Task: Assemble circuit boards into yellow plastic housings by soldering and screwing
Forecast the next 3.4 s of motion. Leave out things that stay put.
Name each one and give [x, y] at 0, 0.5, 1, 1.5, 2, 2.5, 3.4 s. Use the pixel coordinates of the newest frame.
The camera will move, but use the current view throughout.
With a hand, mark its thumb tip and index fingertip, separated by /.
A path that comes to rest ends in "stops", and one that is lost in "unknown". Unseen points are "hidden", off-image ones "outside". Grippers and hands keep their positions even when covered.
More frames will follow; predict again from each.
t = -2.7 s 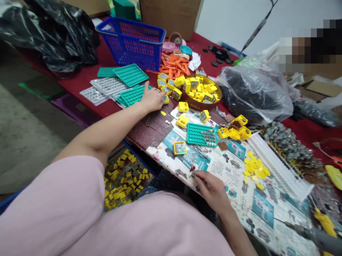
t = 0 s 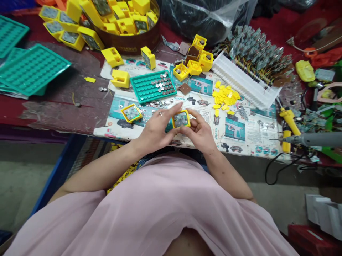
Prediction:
yellow housing with circuit board: [181, 119] [177, 115] [179, 118] [179, 120] [179, 121] [197, 127] [156, 107]
left hand: [180, 128]/[183, 103] [170, 110]/[179, 109] [174, 114]/[178, 111] [174, 115]/[178, 112] [176, 117]/[180, 113] [195, 136]/[200, 127] [158, 108]/[157, 102]
right hand: [182, 127]/[184, 111] [188, 125]/[187, 115] [187, 126]/[187, 115] [187, 127]/[186, 115] [188, 126]/[187, 115] [199, 108]/[179, 109] [180, 108]/[174, 102]

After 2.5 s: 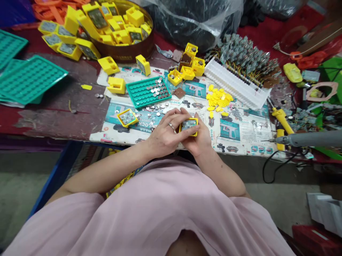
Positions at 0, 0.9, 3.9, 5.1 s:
yellow housing with circuit board: [189, 127] [157, 111] [183, 131] [187, 133]
gray electric screwdriver: [316, 139] [316, 139] [273, 124] hidden
left hand: [190, 136]/[195, 128] [153, 111]/[153, 105] [185, 138]/[194, 114] [185, 135]/[187, 126]
right hand: [193, 110]/[175, 112] [176, 111]/[169, 105] [222, 121]/[231, 92] unknown

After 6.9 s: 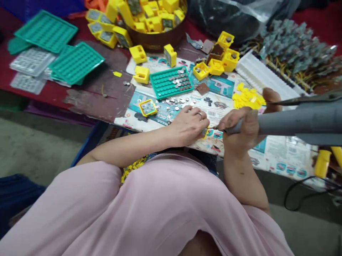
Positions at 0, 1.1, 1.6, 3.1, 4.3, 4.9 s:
yellow housing with circuit board: [148, 108] [148, 108] [148, 108] [150, 107] [185, 113] [198, 126]
yellow housing with circuit board: [204, 133] [193, 132] [191, 133] [227, 86] stops
gray electric screwdriver: [291, 120] [330, 138] [321, 142] [314, 147] [313, 143] [323, 143]
left hand: [202, 131]/[201, 126] [189, 117]/[196, 120] [187, 116]/[193, 119] [154, 114]/[150, 90] [184, 105]/[192, 103] [201, 132]/[207, 110]
right hand: [248, 110]/[240, 107] [297, 122]/[323, 104] [293, 127]/[309, 106] [290, 134]/[309, 118] [281, 130]/[301, 109] [283, 131]/[283, 121]

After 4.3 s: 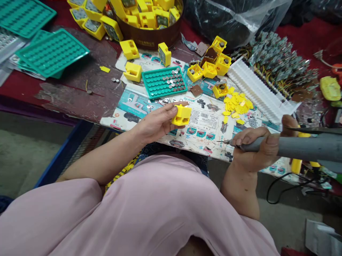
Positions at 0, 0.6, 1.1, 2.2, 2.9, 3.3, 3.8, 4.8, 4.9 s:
yellow housing with circuit board: [181, 115] [194, 128] [199, 134] stops
gray electric screwdriver: [299, 148] [307, 149] [304, 141] hidden [323, 146] [321, 144] [321, 131] [328, 125] [331, 125]
left hand: [181, 107]/[188, 106] [196, 134]/[202, 112] [195, 140]/[203, 117] [197, 139]/[203, 120] [198, 129]/[195, 130] [200, 137]/[197, 128] [197, 135]/[195, 126] [196, 134]/[198, 128] [197, 131]/[198, 129]
right hand: [272, 136]/[288, 116] [274, 136]/[274, 127] [244, 129]/[258, 99] unknown

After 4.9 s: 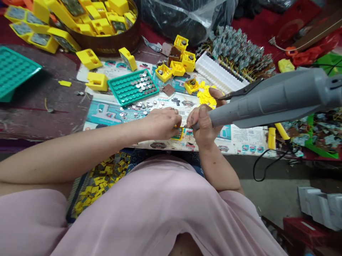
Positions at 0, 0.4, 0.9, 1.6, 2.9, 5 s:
yellow housing with circuit board: [178, 133] [177, 135] [176, 134] [186, 94] [183, 90] [183, 90]
yellow housing with circuit board: [128, 59] [128, 59] [128, 59] [128, 59] [149, 103] [179, 132]
gray electric screwdriver: [267, 102] [265, 105] [258, 106] [277, 128] [272, 128] hidden
left hand: [175, 130]/[177, 127] [176, 132]/[175, 129] [165, 125]/[165, 127] [186, 101]/[184, 92] [140, 109]/[158, 85] [179, 136]/[183, 114]
right hand: [200, 111]/[199, 99] [199, 113]/[200, 100] [198, 113]/[206, 93] [242, 117]/[257, 101] [227, 121]/[239, 104] unknown

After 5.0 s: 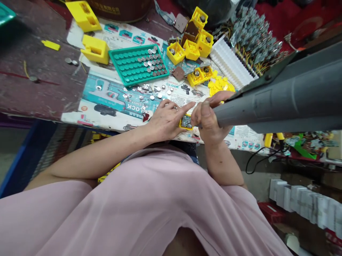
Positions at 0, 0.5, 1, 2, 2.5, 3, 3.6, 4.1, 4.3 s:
yellow housing with circuit board: [186, 122] [188, 123] [188, 122] [189, 117] [193, 110] [198, 58] stops
yellow plastic housing: [95, 50] [95, 50] [95, 50] [95, 50] [95, 50] [95, 50] [123, 54] [174, 92] hidden
gray electric screwdriver: hidden [302, 120] [307, 119] [312, 117] [333, 131] [286, 128] [289, 123] [304, 129] [303, 129]
left hand: [185, 126]/[193, 103] [193, 130]/[192, 118] [182, 119]/[184, 113] [180, 109]/[181, 107] [190, 117]/[197, 105] [180, 69]/[188, 40] [123, 66]/[122, 37] [170, 100]/[179, 82] [175, 116]/[191, 110]

